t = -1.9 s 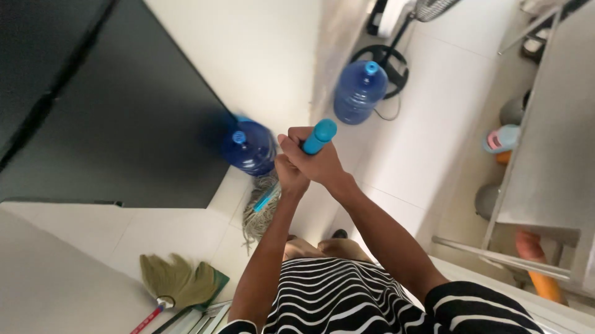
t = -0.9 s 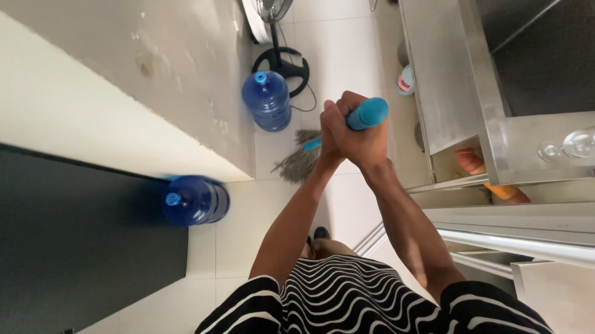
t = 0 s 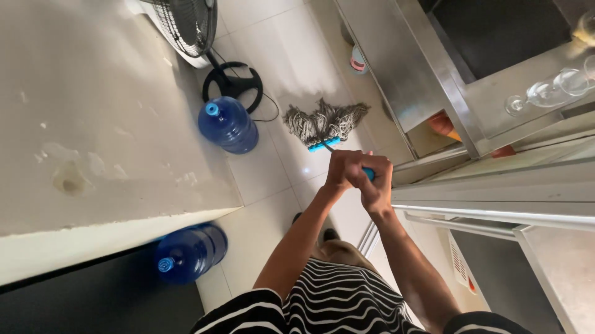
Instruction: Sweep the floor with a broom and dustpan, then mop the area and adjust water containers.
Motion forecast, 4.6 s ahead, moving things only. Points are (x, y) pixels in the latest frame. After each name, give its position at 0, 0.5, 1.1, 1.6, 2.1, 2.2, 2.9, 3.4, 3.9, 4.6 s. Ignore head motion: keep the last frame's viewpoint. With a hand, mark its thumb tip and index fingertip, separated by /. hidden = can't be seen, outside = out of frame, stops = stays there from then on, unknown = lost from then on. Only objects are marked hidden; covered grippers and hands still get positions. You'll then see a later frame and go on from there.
string mop with blue-tipped handle: (324, 135) (333, 107) outside (302, 9) (327, 70) (323, 67) outside outside (342, 97) (309, 73)
left hand: (373, 158)/(360, 165) (372, 130)/(366, 138) (342, 35)/(341, 33) (339, 7)/(334, 11) (361, 35)/(356, 48) (359, 32)/(355, 43) outside (342, 7)/(336, 12) (385, 51)/(378, 68) (351, 51)/(346, 52)
right hand: (344, 171)/(353, 177) (375, 133)/(370, 137) (332, 5)/(337, 14) outside outside outside outside outside outside outside/(347, 9)

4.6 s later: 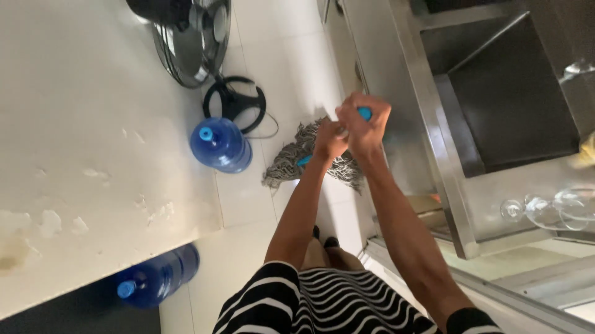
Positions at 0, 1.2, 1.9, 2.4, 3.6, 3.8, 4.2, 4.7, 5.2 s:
string mop with blue-tipped handle: (303, 156) (305, 272) (288, 246) (281, 192) (334, 286) (336, 266) (296, 299) outside outside
left hand: (354, 130)/(348, 129) (354, 191)/(351, 201) (340, 191)/(332, 194) (331, 181)/(327, 179) (389, 241)/(382, 244) (390, 240)/(381, 240) (355, 252)/(349, 254) (272, 290)/(268, 297) (297, 277)/(296, 281)
right hand: (343, 109)/(351, 120) (359, 176)/(370, 189) (330, 194)/(345, 207) (317, 210)/(333, 218) (417, 310)/(437, 324) (399, 307)/(417, 315) (381, 330)/(395, 325) outside outside

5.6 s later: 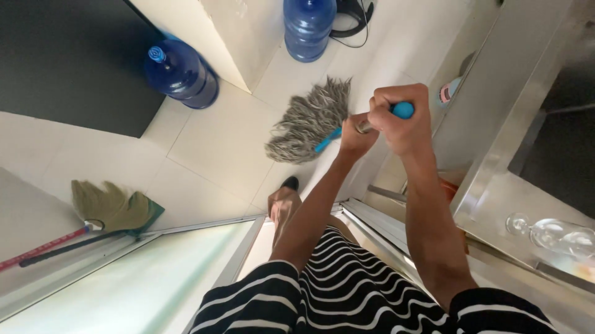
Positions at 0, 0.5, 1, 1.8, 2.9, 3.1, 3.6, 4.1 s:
string mop with blue-tipped handle: (321, 133) (300, 143) (234, 151) (143, 161) (255, 190) (283, 184) (330, 181) (313, 181)
left hand: (379, 124)/(374, 125) (350, 139)/(346, 139) (283, 142)/(279, 136) (212, 147)/(208, 149) (305, 157)/(298, 154) (335, 162)/(328, 150) (377, 179)/(372, 164) (303, 191)/(311, 195)
right hand: (378, 114)/(396, 120) (327, 129)/(341, 136) (219, 152)/(236, 154) (188, 162)/(205, 160) (269, 197)/(283, 195) (303, 189)/(321, 186) (332, 173)/(349, 179) (276, 201)/(288, 202)

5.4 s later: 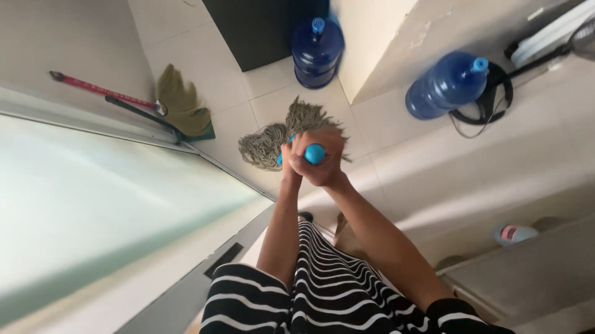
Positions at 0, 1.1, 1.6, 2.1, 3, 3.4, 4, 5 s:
string mop with blue-tipped handle: (281, 147) (256, 128) (230, 83) (284, 153) (207, 122) (279, 159) (272, 164) (254, 149)
left hand: (307, 143)/(306, 146) (291, 110)/(293, 116) (279, 87)/(275, 86) (310, 108)/(307, 116) (257, 115)/(254, 120) (315, 129)/(310, 136) (307, 128)/(299, 133) (290, 120)/(285, 122)
right hand: (292, 153)/(305, 156) (274, 120)/(287, 117) (254, 87)/(268, 84) (284, 84)/(298, 76) (257, 126)/(266, 119) (318, 139)/(329, 127) (289, 131)/(296, 126) (288, 131)/(298, 121)

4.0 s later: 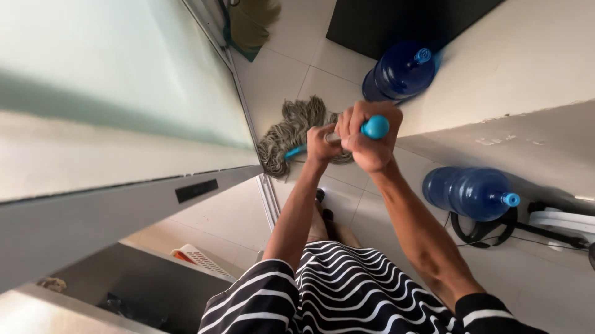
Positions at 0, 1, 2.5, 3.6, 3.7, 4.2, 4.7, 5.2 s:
string mop with blue-tipped handle: (297, 144) (292, 118) (471, 279) outside outside outside outside outside
left hand: (346, 137)/(336, 135) (338, 118)/(333, 116) (470, 307)/(467, 303) outside outside outside outside outside
right hand: (346, 138)/(355, 138) (342, 135)/(358, 134) outside outside outside outside outside outside

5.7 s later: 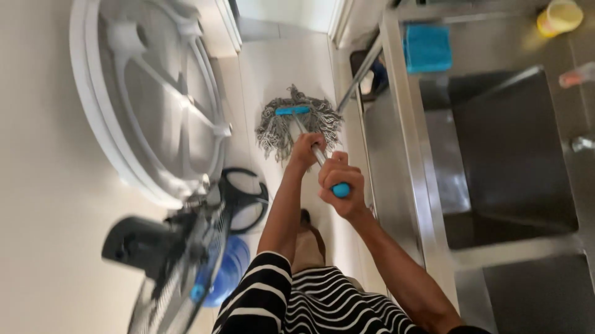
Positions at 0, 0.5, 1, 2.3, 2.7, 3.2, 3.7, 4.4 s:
string mop with blue-tipped handle: (297, 119) (288, 42) outside outside (268, 2) (255, 26) outside (273, 90)
left hand: (321, 147)/(319, 148) (314, 83)/(311, 83) (318, 25)/(310, 27) (305, 4)/(303, 10) (310, 45)/(308, 45) (293, 32)/(295, 32) (303, 37)/(302, 39) (320, 80)/(322, 79)
right hand: (319, 192)/(333, 192) (310, 80)/(324, 78) outside outside outside outside outside outside

